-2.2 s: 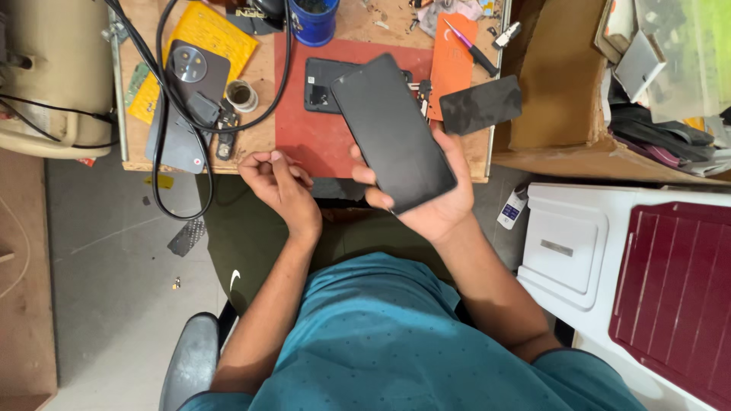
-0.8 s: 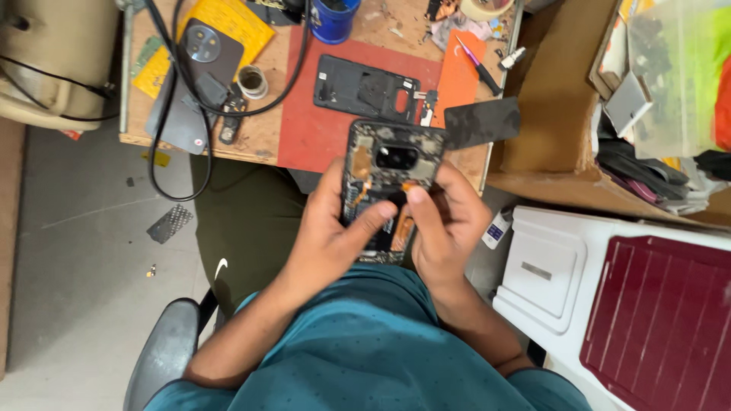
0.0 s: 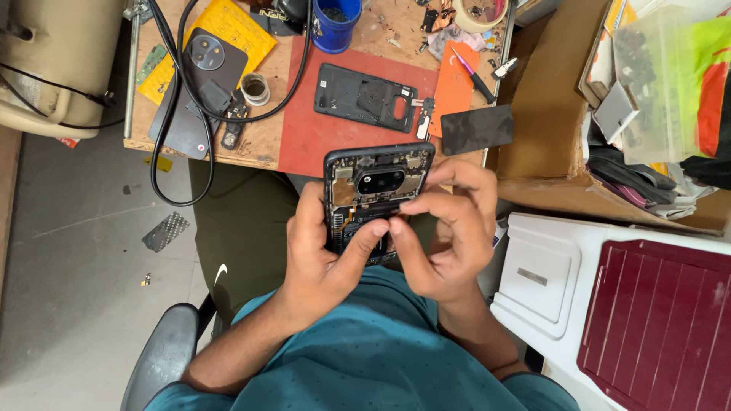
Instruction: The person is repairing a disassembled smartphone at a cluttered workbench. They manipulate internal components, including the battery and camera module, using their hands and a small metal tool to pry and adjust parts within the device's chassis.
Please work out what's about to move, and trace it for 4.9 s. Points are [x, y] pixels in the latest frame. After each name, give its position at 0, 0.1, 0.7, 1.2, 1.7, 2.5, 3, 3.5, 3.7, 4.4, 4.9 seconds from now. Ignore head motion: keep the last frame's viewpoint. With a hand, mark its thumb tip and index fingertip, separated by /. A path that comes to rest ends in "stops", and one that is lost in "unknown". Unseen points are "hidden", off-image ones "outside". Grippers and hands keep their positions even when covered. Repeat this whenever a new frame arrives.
black smartphone with exposed internals: [375, 202] [371, 200] [367, 198] [392, 222] [405, 231] [385, 212] [359, 196] [374, 207] [379, 213] [392, 259] [368, 208]
left hand: [381, 221]/[356, 203] [373, 217]/[357, 201] [382, 225]/[353, 188] [382, 236]/[360, 223] [375, 241]/[367, 225] [380, 230]/[360, 205] [360, 220]/[346, 192] [376, 235]/[344, 208] [375, 239]/[345, 213] [379, 249]/[354, 241] [374, 231]/[348, 203]
right hand: [394, 214]/[412, 205] [394, 229]/[409, 222] [403, 215]/[415, 157] [400, 226]/[412, 186] [404, 233]/[425, 193] [398, 210]/[414, 181] [381, 205]/[400, 144] [404, 210]/[403, 178] [403, 216]/[403, 189] [409, 259]/[411, 223] [404, 209]/[399, 184]

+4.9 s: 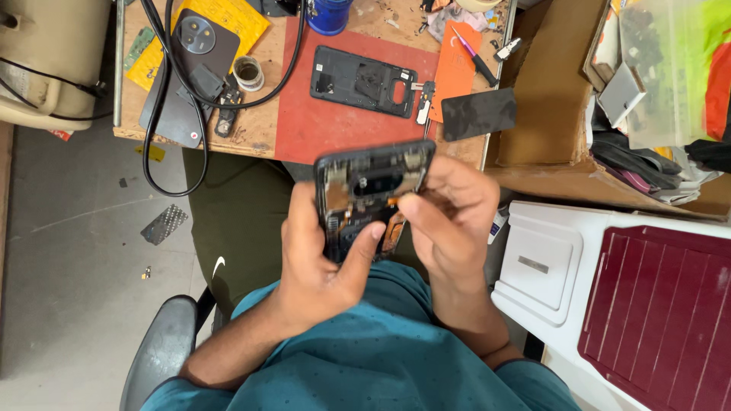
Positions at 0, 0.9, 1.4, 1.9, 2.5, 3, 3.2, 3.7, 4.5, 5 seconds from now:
black smartphone with exposed internals: [369, 201] [361, 184] [385, 190] [383, 201] [391, 202] [395, 204] [396, 205] [401, 203] [390, 209] [395, 199]
left hand: [375, 225]/[348, 195] [354, 176]/[350, 153] [388, 205]/[368, 171] [374, 210]/[362, 189] [379, 228]/[364, 203] [380, 230]/[365, 212] [382, 231]/[368, 213] [381, 234]/[371, 208] [380, 261]/[371, 178] [375, 225]/[372, 179]
right hand: [407, 201]/[402, 175] [381, 145]/[368, 147] [406, 175]/[413, 151] [405, 206]/[418, 166] [390, 213]/[405, 171] [394, 218]/[403, 173] [390, 216]/[407, 162] [389, 215]/[422, 165] [400, 213]/[417, 149] [388, 214]/[414, 146]

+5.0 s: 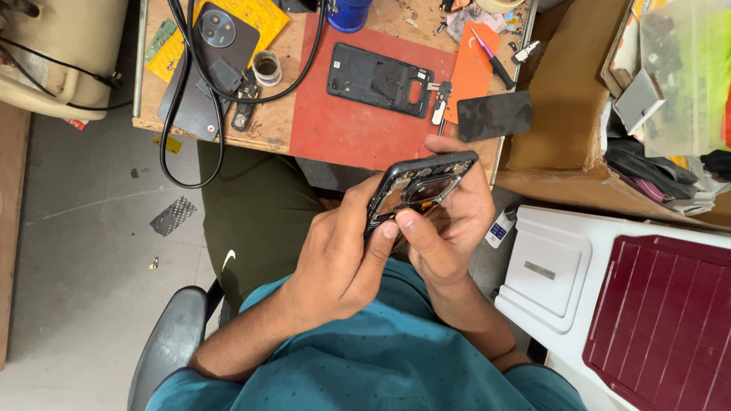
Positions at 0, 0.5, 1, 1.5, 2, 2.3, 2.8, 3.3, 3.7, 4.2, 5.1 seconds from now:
black smartphone with exposed internals: [413, 196] [416, 198] [424, 200] [427, 200] [431, 200] [430, 201] [433, 196] [404, 193] [401, 194] [409, 190] [398, 198]
left hand: [393, 222]/[392, 175] [394, 225]/[394, 178] [403, 233]/[401, 181] [401, 228]/[399, 185] [408, 232]/[399, 173] [409, 231]/[403, 186] [401, 233]/[401, 175] [389, 210]/[387, 155] [385, 203]/[382, 152] [389, 205]/[387, 153] [383, 199]/[382, 154]
right hand: [406, 211]/[433, 145] [405, 213]/[434, 144] [408, 213]/[441, 141] [412, 217]/[446, 140] [412, 221]/[445, 146] [411, 221]/[445, 144] [415, 214]/[446, 174] [398, 192]/[424, 157] [399, 187]/[418, 146] [407, 188]/[420, 153] [427, 191]/[422, 135]

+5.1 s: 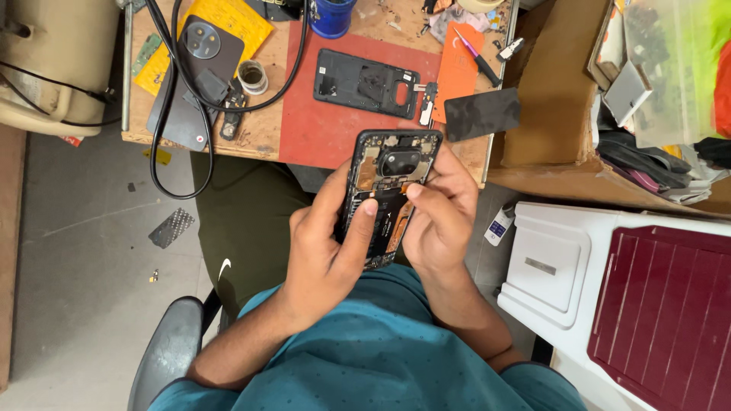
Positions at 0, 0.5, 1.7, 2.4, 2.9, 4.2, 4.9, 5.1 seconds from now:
black smartphone with exposed internals: [386, 198] [376, 164] [375, 169] [362, 159] [361, 148] [419, 179] [451, 167] [450, 167]
left hand: [370, 200]/[367, 155] [359, 176]/[347, 137] [333, 190]/[416, 84] [354, 174]/[404, 74] [289, 61]/[393, 61] [413, 118]/[456, 168] [465, 221]/[453, 114] [462, 216]/[453, 113]
right hand: [416, 190]/[409, 134] [398, 174]/[385, 138] [366, 233]/[381, 159] [376, 210]/[361, 138] [349, 194]/[388, 130] [447, 153]/[473, 134] [457, 201]/[490, 162] [459, 200]/[498, 158]

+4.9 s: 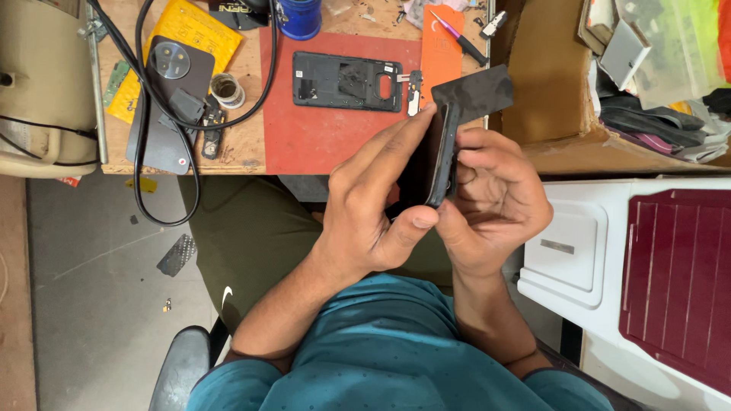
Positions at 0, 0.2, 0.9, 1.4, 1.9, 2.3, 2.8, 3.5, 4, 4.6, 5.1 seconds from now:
black smartphone with exposed internals: [426, 162] [425, 162] [430, 188] [429, 179] [380, 175] [342, 147] [348, 159] [354, 153] [350, 149] [360, 185] [338, 188]
left hand: [438, 220]/[421, 106] [433, 215]/[421, 105] [421, 273]/[416, 127] [397, 252]/[418, 122] [353, 121]/[400, 128] [292, 119]/[337, 80] [320, 143]/[317, 51] [361, 111]/[344, 63] [358, 103]/[343, 58] [357, 204]/[362, 153] [336, 237]/[340, 203]
right hand: [441, 196]/[470, 151] [443, 195]/[478, 145] [439, 225]/[481, 172] [435, 216]/[481, 158] [391, 167]/[406, 123] [353, 215]/[363, 141] [389, 196]/[353, 143] [391, 143]/[330, 145] [384, 136]/[327, 141] [387, 203]/[351, 193] [345, 227]/[368, 144]

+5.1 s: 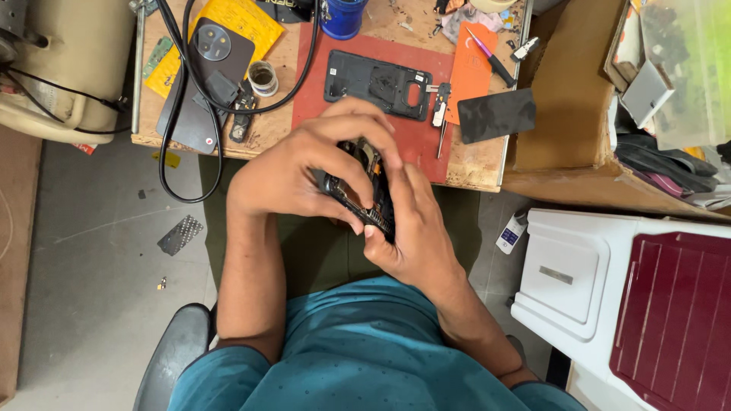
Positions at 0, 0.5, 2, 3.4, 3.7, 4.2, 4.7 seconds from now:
black smartphone with exposed internals: [360, 191] [357, 191] [362, 207] [374, 201] [378, 174] [372, 185] [376, 194]
left hand: [353, 237]/[361, 204] [349, 240]/[355, 203] [360, 198]/[356, 187] [389, 175]/[411, 135] [394, 139]/[407, 96] [382, 154]/[394, 120] [383, 164]/[398, 127]
right hand: [361, 229]/[392, 152] [356, 227]/[380, 162] [374, 203]/[342, 214] [398, 187]/[335, 188] [405, 153]/[344, 153] [392, 169]/[335, 173] [391, 174]/[339, 178]

